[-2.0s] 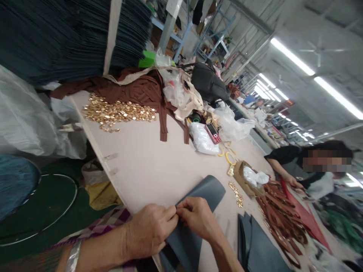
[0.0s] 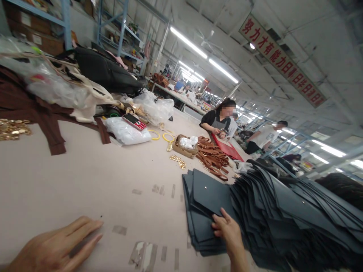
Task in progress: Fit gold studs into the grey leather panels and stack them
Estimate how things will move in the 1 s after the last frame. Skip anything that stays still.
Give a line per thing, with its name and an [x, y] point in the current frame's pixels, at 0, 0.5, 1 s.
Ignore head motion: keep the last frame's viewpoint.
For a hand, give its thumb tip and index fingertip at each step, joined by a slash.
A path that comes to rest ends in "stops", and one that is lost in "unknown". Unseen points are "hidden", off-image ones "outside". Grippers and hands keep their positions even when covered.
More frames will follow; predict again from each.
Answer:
grey leather panel: [211, 195] [215, 197] [207, 205]
small gold stud: [206, 187] [204, 195] [204, 195]
right hand: [215, 215]/[223, 211] [209, 205]/[202, 193] [197, 237]/[193, 219]

